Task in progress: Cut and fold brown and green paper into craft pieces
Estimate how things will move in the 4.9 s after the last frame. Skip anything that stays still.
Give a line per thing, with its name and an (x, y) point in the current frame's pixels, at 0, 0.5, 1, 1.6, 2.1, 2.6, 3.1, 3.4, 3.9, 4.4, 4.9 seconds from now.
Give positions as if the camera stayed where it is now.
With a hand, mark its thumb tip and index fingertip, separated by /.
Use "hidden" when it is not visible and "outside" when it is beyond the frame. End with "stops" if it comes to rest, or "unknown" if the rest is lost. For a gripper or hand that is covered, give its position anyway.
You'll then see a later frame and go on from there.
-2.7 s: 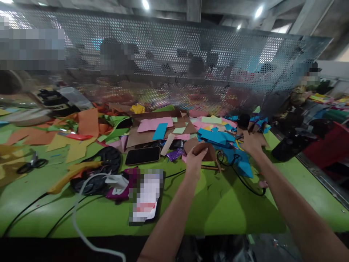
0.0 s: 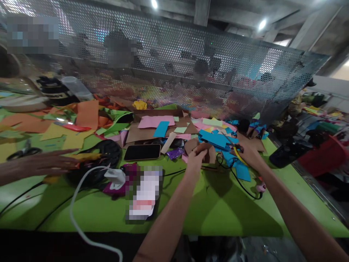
brown paper piece: (206, 152) (207, 151) (212, 153) (213, 151) (216, 148) (219, 151) stops
left hand: (208, 150)/(206, 148) (209, 151)/(205, 147) (211, 149)/(208, 147) (213, 150)/(208, 151) (216, 154)/(217, 148) (215, 155)/(219, 147) (211, 158)/(215, 146) (213, 157)/(216, 147) (212, 154)/(214, 156) (211, 150)/(210, 155) (213, 152)/(211, 159)

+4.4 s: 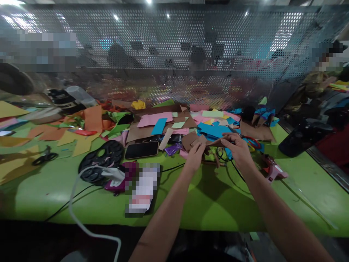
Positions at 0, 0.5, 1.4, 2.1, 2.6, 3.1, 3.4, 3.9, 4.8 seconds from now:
left hand: (206, 143)/(206, 148) (209, 145)/(208, 152) (210, 146)/(210, 151) (213, 149)/(213, 153) (209, 144)/(209, 150) unknown
right hand: (222, 140)/(222, 142) (221, 141)/(221, 144) (214, 145)/(217, 137) (215, 145)/(215, 146) (216, 144)/(217, 144) (217, 145)/(218, 147) (217, 145)/(219, 148) (217, 146)/(217, 149) (220, 140)/(223, 144)

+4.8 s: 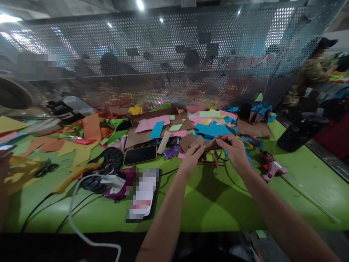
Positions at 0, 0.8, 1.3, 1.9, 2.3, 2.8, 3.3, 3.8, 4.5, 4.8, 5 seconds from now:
brown paper piece: (212, 144) (213, 143) (214, 144) (213, 147) (218, 144) (212, 155) (211, 149) (203, 167) (210, 192) (209, 194) (209, 195)
left hand: (206, 146)/(206, 153) (204, 146)/(204, 152) (205, 146)/(203, 153) (210, 154)/(209, 157) (207, 156)/(209, 154) (208, 156)/(210, 153) (208, 150)/(204, 151) (199, 174)/(195, 165) (203, 208)/(208, 191) stops
right hand: (217, 140)/(220, 144) (218, 139)/(221, 143) (218, 140)/(220, 144) (215, 142)/(217, 147) (221, 139)/(222, 142) (212, 153)/(213, 155) (214, 144)/(215, 137) (212, 170)/(212, 165) (221, 193)/(216, 192) (221, 197)/(212, 188) (222, 201)/(211, 188)

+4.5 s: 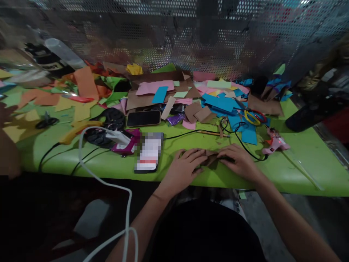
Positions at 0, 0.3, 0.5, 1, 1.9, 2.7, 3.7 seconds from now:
brown paper piece: (210, 157) (208, 157) (206, 157) (204, 153) (200, 156) (196, 158) (202, 156)
left hand: (203, 169)/(209, 156) (205, 170)/(210, 155) (204, 171)/(210, 155) (205, 168)/(208, 155) (198, 164)/(205, 153) (198, 176)/(202, 162) (196, 164)/(199, 160)
right hand: (221, 160)/(217, 158) (221, 162)/(213, 155) (221, 165)/(212, 155) (222, 162)/(216, 152) (224, 187)/(216, 185) (216, 171)/(208, 158) (267, 141)/(280, 144)

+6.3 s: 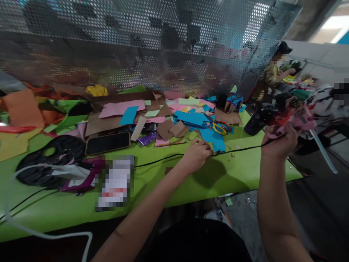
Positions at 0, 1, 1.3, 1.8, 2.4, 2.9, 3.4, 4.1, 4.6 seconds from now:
brown paper piece: (170, 172) (170, 172) (170, 172) (170, 181) (168, 180) stops
pink hot glue gun: (294, 119) (311, 140) (298, 132) (234, 157) (207, 169) (206, 167) (205, 167) (202, 170) (200, 171)
left hand: (210, 155)/(211, 157) (178, 117)/(180, 116) (192, 141)/(196, 140) (172, 186)/(180, 178) (179, 201)/(185, 186) (179, 201)/(185, 187) (179, 202)/(183, 189) stops
right hand: (286, 124)/(295, 121) (291, 142)/(302, 145) (281, 136)/(281, 138) (231, 164)/(228, 158) (212, 175)/(212, 177) (212, 175)/(209, 172) (211, 174)/(206, 169) (209, 176)/(203, 170) (207, 177)/(201, 173)

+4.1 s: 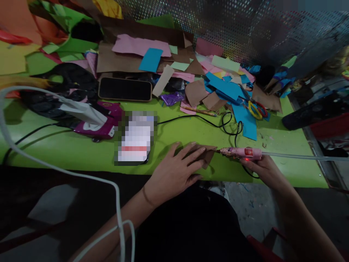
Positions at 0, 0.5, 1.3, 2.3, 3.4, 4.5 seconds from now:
pink hot glue gun: (243, 154) (242, 155) (240, 159) (238, 162) (240, 155) (237, 162)
left hand: (200, 176)/(204, 165) (200, 176)/(203, 164) (197, 168)/(202, 162) (194, 165)/(203, 156) (197, 164)/(202, 158) (194, 166)/(204, 156)
right hand: (239, 160)/(230, 151) (238, 161)/(229, 154) (236, 166)/(224, 158) (234, 170)/(224, 163) (237, 162)/(230, 155) (234, 170)/(229, 168)

